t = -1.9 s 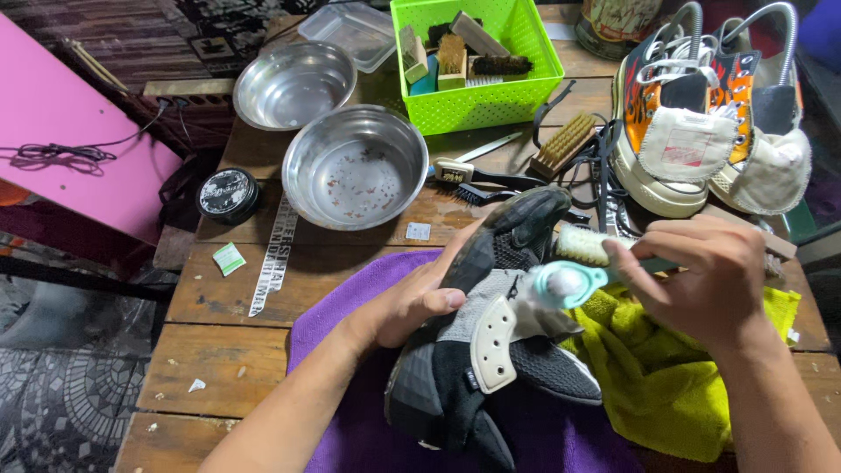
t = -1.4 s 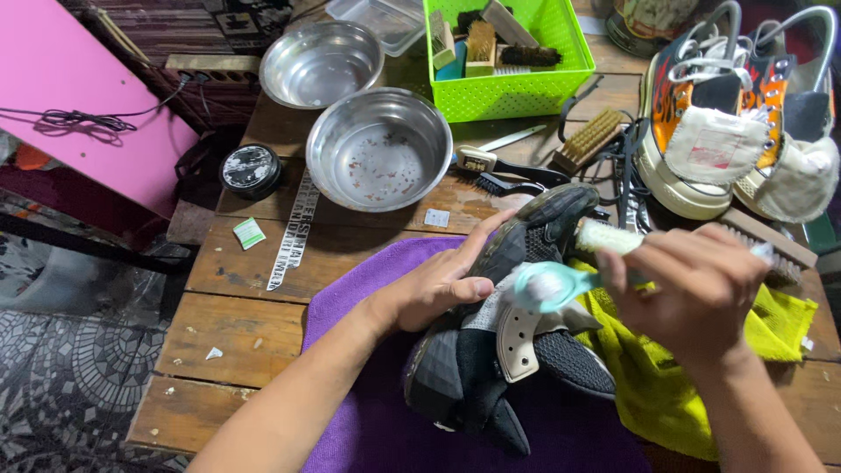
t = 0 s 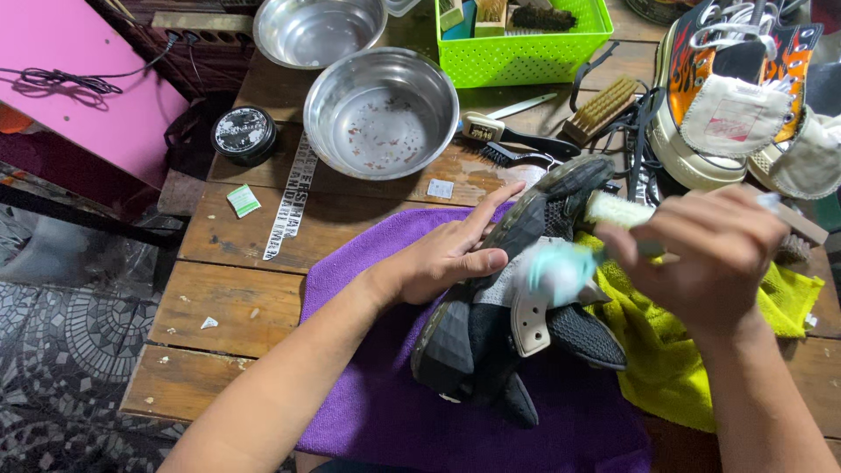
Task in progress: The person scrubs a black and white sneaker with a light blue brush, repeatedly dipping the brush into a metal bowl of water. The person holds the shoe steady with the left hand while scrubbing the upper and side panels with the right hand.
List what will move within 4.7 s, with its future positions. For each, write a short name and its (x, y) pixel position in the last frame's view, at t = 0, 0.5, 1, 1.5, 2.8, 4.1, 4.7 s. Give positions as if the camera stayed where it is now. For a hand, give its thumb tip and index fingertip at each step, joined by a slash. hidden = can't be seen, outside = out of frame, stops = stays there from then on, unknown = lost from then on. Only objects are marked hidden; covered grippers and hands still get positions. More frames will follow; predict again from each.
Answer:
light blue brush: (615, 252) (613, 273) (598, 302) (606, 278) (620, 282) (612, 281) (626, 257)
right hand: (593, 219)/(644, 258) (614, 226)/(645, 263) (588, 271)/(623, 287) (609, 241)/(638, 273) (649, 228)/(660, 272) (622, 231)/(652, 283) (638, 211)/(666, 261)

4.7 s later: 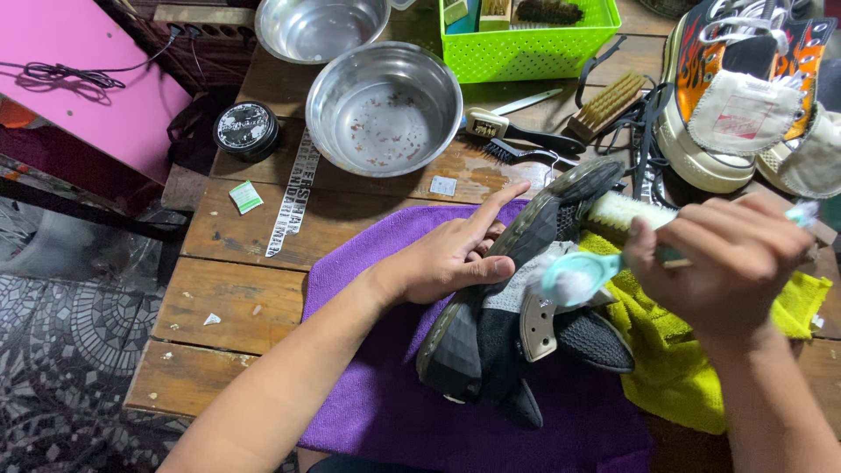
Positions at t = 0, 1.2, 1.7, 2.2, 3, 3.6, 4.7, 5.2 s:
light blue brush: (631, 259) (620, 258) (627, 251) (637, 240) (641, 245) (615, 256) (642, 250) (638, 248)
left hand: (509, 268)/(530, 186) (510, 270)/(530, 186) (509, 270)/(528, 186) (512, 264)/(534, 186) (514, 294)/(532, 189) (512, 294)/(532, 188) (512, 307)/(525, 180) (512, 304)/(525, 179)
right hand: (644, 212)/(671, 263) (621, 223)/(651, 261) (633, 209)/(665, 262) (663, 202)/(683, 262) (634, 202)/(671, 249) (611, 215)/(628, 254) (618, 212)/(664, 253) (615, 215)/(668, 255)

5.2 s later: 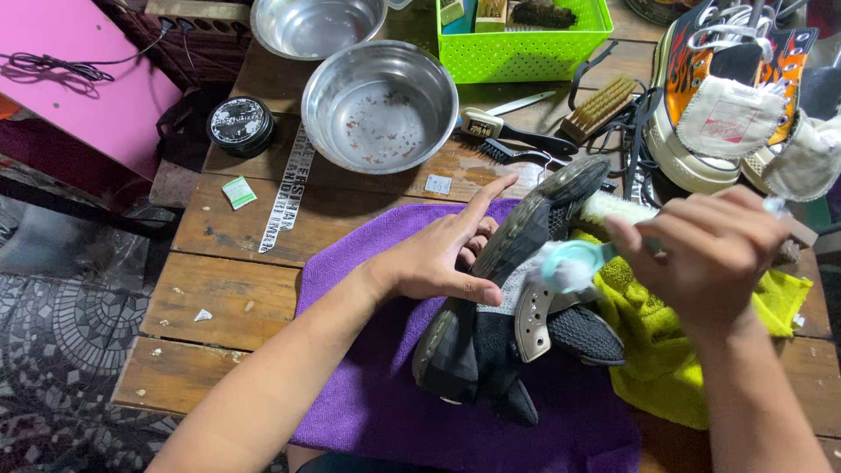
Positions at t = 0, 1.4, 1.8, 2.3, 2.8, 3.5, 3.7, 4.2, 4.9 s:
light blue brush: (628, 246) (580, 272) (574, 283) (619, 245) (622, 238) (594, 261) (623, 245) (592, 265) (625, 238)
left hand: (505, 299)/(519, 177) (472, 286)/(527, 182) (475, 283)/(527, 182) (480, 281)/(523, 185) (482, 279)/(524, 183) (482, 282)/(531, 186) (486, 278)/(530, 186) (487, 280)/(529, 188) (490, 288)/(531, 186)
right hand: (606, 213)/(657, 253) (577, 238)/(607, 273) (562, 250)/(593, 279) (634, 208)/(662, 257) (629, 200)/(650, 236) (583, 229)/(613, 257) (622, 215)/(652, 253) (579, 233)/(614, 264) (628, 202)/(648, 244)

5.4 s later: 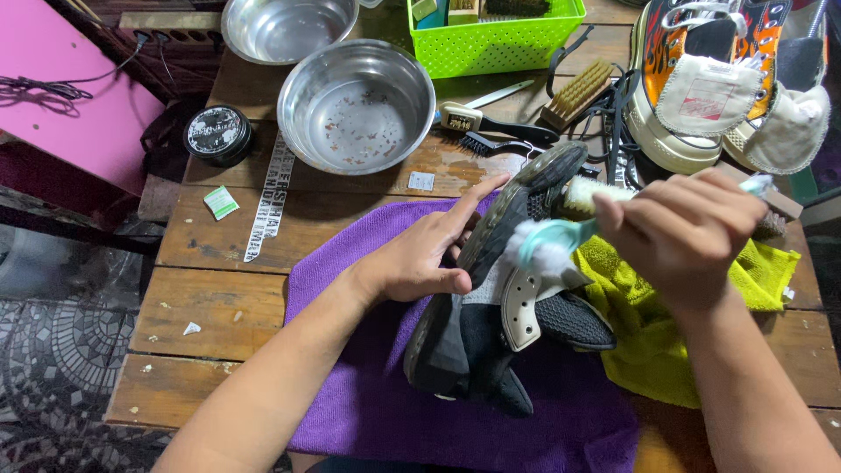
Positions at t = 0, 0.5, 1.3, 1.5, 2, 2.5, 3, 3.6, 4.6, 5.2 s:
light blue brush: (605, 225) (611, 223) (586, 242) (580, 248) (622, 227) (608, 242) (594, 255) (614, 249) (629, 225) (594, 256)
left hand: (469, 280)/(507, 176) (468, 280)/(506, 177) (470, 274)/(501, 178) (494, 271)/(503, 180) (507, 273)/(509, 188) (485, 252)/(507, 191) (486, 248)/(502, 186) (490, 252)/(503, 185) (482, 242)/(495, 181) (484, 251)/(499, 184)
right hand: (597, 192)/(634, 234) (604, 191)/(637, 228) (585, 203)/(622, 255) (576, 208)/(621, 267) (641, 193)/(680, 210) (619, 212)/(659, 229) (612, 223)/(651, 238) (646, 197)/(673, 223) (643, 181)/(671, 212) (618, 214)/(647, 239)

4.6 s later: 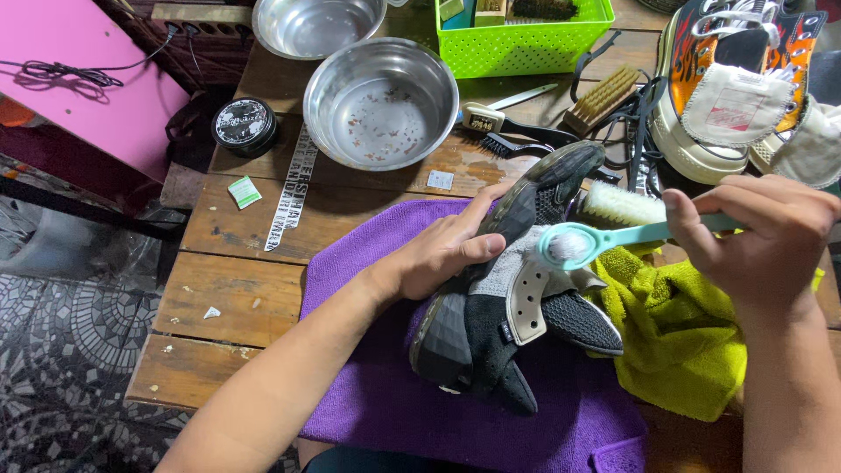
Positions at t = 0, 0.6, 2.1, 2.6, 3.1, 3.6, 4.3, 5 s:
black and white sneaker: (510, 281) (509, 285) (498, 271) (504, 276) (505, 277) (500, 272) (496, 270) (504, 275)
light blue brush: (649, 233) (614, 262) (620, 201) (582, 226) (593, 231) (637, 270) (609, 252) (614, 249)
left hand: (502, 242)/(516, 183) (505, 251)/(520, 186) (485, 228)/(519, 183) (487, 229)/(492, 181) (486, 231)/(503, 179) (486, 233)/(512, 178) (479, 225)/(515, 188) (488, 231)/(517, 179)
right hand: (666, 189)/(693, 222) (641, 220)/(668, 247) (639, 124)/(688, 175) (575, 176)/(634, 208) (582, 174)/(666, 214) (665, 270)/(690, 287) (633, 262)/(639, 256) (638, 259)/(635, 235)

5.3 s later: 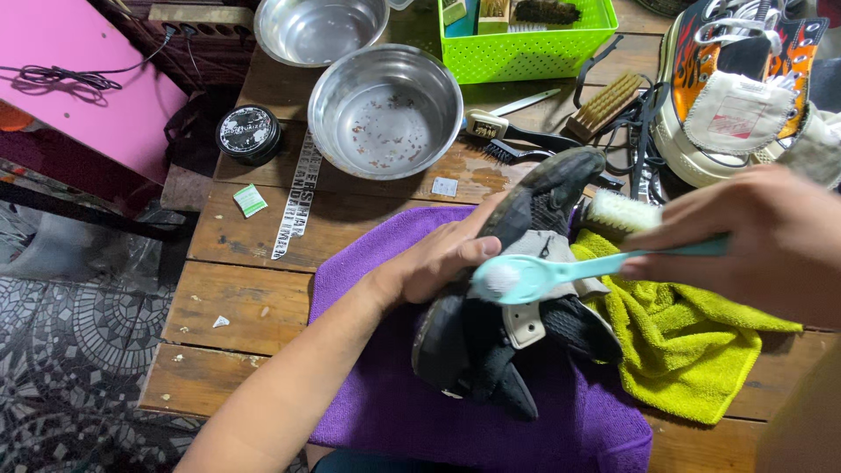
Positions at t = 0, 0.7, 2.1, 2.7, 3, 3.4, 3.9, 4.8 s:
black and white sneaker: (511, 285) (504, 284) (483, 275) (483, 264) (487, 258) (499, 278) (504, 276) (496, 283)
light blue brush: (598, 267) (595, 255) (581, 260) (650, 251) (685, 177) (465, 139) (449, 143) (489, 156)
left hand: (495, 243)/(511, 190) (484, 239)/(520, 192) (444, 226)/(480, 239) (444, 213)/(486, 230) (453, 196)/(505, 204) (488, 201)/(521, 216) (502, 196)/(523, 199) (486, 204)/(526, 214)
right hand: (625, 274)/(618, 259) (626, 265)/(618, 238) (600, 271)/(594, 261) (674, 255)/(671, 244) (718, 219)/(704, 174) (498, 148)/(497, 145) (483, 140)/(491, 151) (541, 172)/(548, 176)

